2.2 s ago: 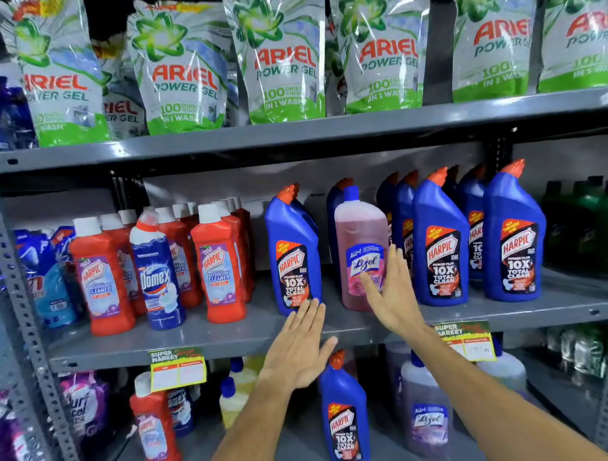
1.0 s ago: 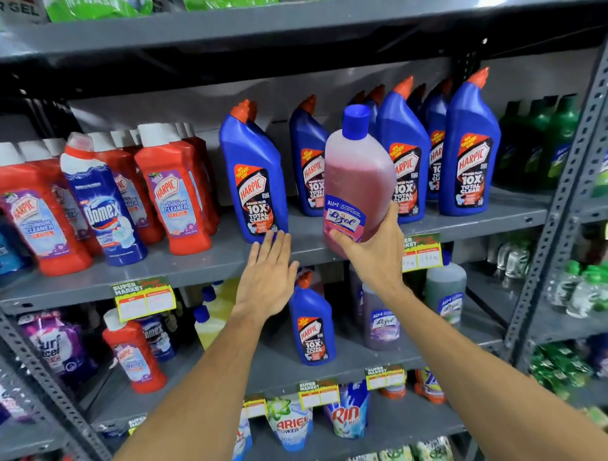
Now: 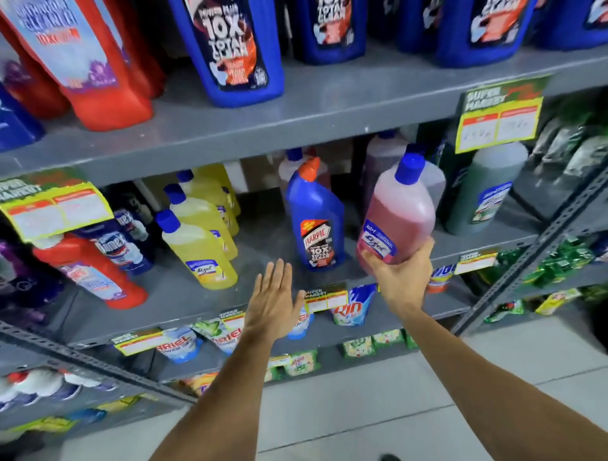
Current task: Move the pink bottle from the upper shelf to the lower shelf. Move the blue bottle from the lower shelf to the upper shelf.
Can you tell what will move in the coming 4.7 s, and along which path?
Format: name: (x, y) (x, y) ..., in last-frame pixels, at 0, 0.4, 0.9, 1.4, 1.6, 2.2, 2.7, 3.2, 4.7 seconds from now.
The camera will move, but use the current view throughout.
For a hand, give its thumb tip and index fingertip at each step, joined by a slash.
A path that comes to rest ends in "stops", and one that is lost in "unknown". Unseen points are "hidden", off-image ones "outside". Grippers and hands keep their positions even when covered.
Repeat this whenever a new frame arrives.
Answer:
pink Lizol bottle: (397, 217) (375, 212) (367, 206) (362, 200) stops
blue Harpic bottle with orange cap: (316, 219) (316, 219) (316, 219) (316, 219) (308, 214) (315, 225) (327, 231) (346, 158) outside
left hand: (302, 289)/(286, 262) (296, 290)/(280, 266) (295, 289)/(280, 266) (290, 290)/(275, 267) (286, 291)/(271, 267) (287, 290)/(271, 267) (295, 286)/(278, 259) (300, 224)/(276, 178) (271, 128)/(246, 104)
right hand: (362, 251)/(408, 233) (352, 246)/(385, 231) (350, 244)/(377, 223) (315, 229)/(334, 189) (306, 224)/(319, 176) (308, 243)/(324, 198) (321, 257)/(338, 209) (342, 192)/(405, 103) (342, 79)/outside

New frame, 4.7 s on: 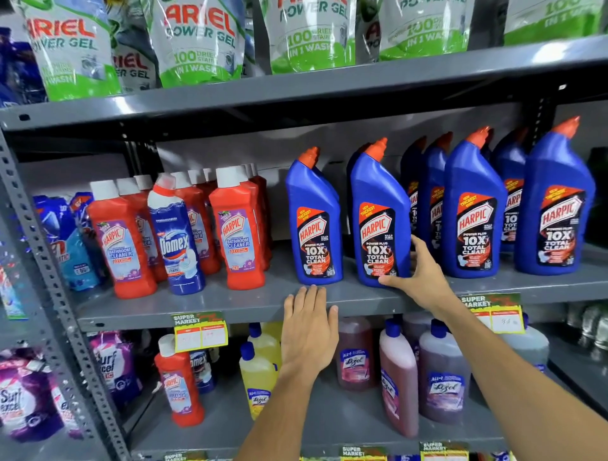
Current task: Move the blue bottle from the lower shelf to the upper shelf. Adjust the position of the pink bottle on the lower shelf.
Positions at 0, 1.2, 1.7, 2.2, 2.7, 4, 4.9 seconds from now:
pink Lizol bottle: (399, 378) (399, 378) (399, 378) (399, 378) (395, 368) (361, 370) (364, 369)
blue Harpic bottle with orange cap: (380, 219) (384, 217) (408, 233) stops
left hand: (333, 305)/(320, 287) (334, 305)/(322, 286) (341, 343)/(328, 306) (337, 427)/(327, 392) (332, 437)/(319, 409) stops
right hand: (377, 280)/(401, 237) (385, 276)/(406, 236) (399, 293)/(427, 260) (390, 396)/(419, 361) (383, 412)/(408, 389) (364, 411)/(375, 384) (366, 413)/(376, 390)

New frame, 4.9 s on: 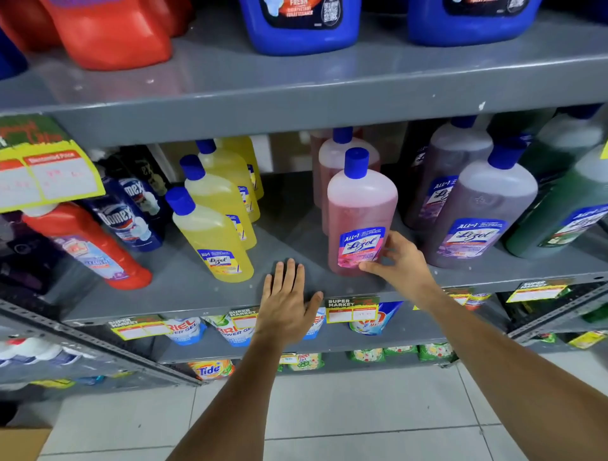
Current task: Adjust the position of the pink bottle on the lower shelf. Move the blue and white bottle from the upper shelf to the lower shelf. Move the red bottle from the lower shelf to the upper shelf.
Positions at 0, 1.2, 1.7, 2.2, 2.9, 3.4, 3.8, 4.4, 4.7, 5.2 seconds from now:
pink Lizol bottle: (361, 217) (344, 246) stops
blue and white Domex bottle: outside outside outside outside outside (98, 272) (143, 224) stops
red Harpic bottle with white cap: (87, 247) (87, 247) (87, 247) (87, 247) (87, 247) (87, 247) (87, 247) (87, 247) (89, 237) (114, 252)
left hand: (317, 291)/(298, 262) outside outside outside outside (92, 318)/(64, 287) (115, 315)/(95, 290) stops
right hand: (360, 267)/(374, 240) outside outside outside outside (150, 304)/(131, 274) (165, 263)/(179, 229) (155, 289)/(181, 250) (104, 284)/(126, 246) (124, 295)/(137, 259)

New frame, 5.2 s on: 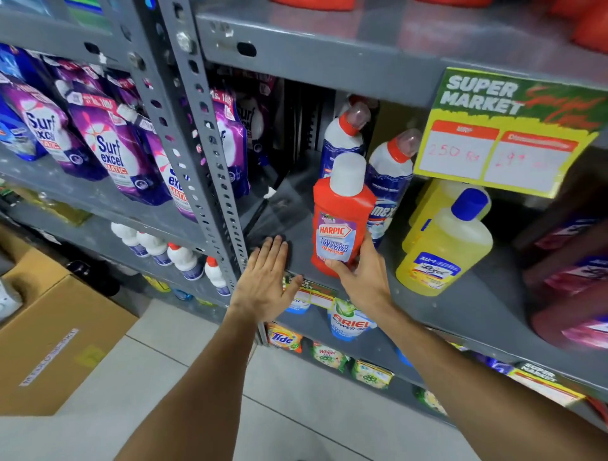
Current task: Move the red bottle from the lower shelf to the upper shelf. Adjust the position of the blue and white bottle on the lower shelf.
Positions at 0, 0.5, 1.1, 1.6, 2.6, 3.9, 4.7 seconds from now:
blue and white Domex bottle: (389, 188) (389, 188) (389, 188) (389, 188) (389, 188) (389, 188) (360, 203)
red Harpic bottle with white cap: (340, 219) (377, 234) hidden outside outside outside outside
left hand: (299, 275)/(282, 240) (284, 283)/(262, 237) (358, 41)/outside (362, 40)/outside (361, 42)/outside (308, 275)/(287, 237) (302, 274)/(282, 240)
right hand: (326, 261)/(344, 231) (335, 286)/(365, 226) outside outside (450, 5)/outside (346, 252)/(379, 210) (350, 237)/(368, 215)

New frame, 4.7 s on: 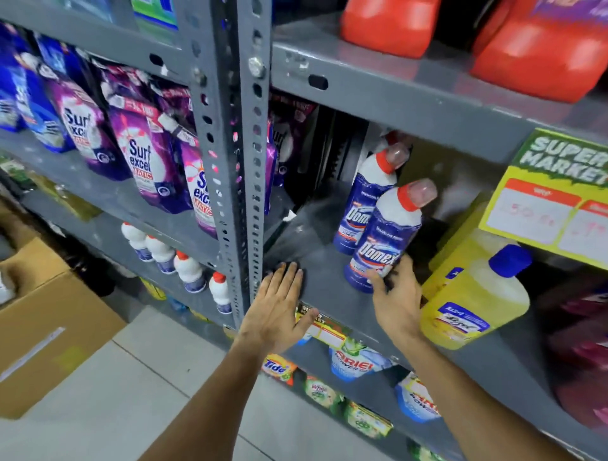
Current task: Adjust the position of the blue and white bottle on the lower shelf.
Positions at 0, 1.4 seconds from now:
blue and white Domex bottle: (385, 240) (355, 229)
right hand: (370, 273)/(390, 253) (351, 268)/(376, 234)

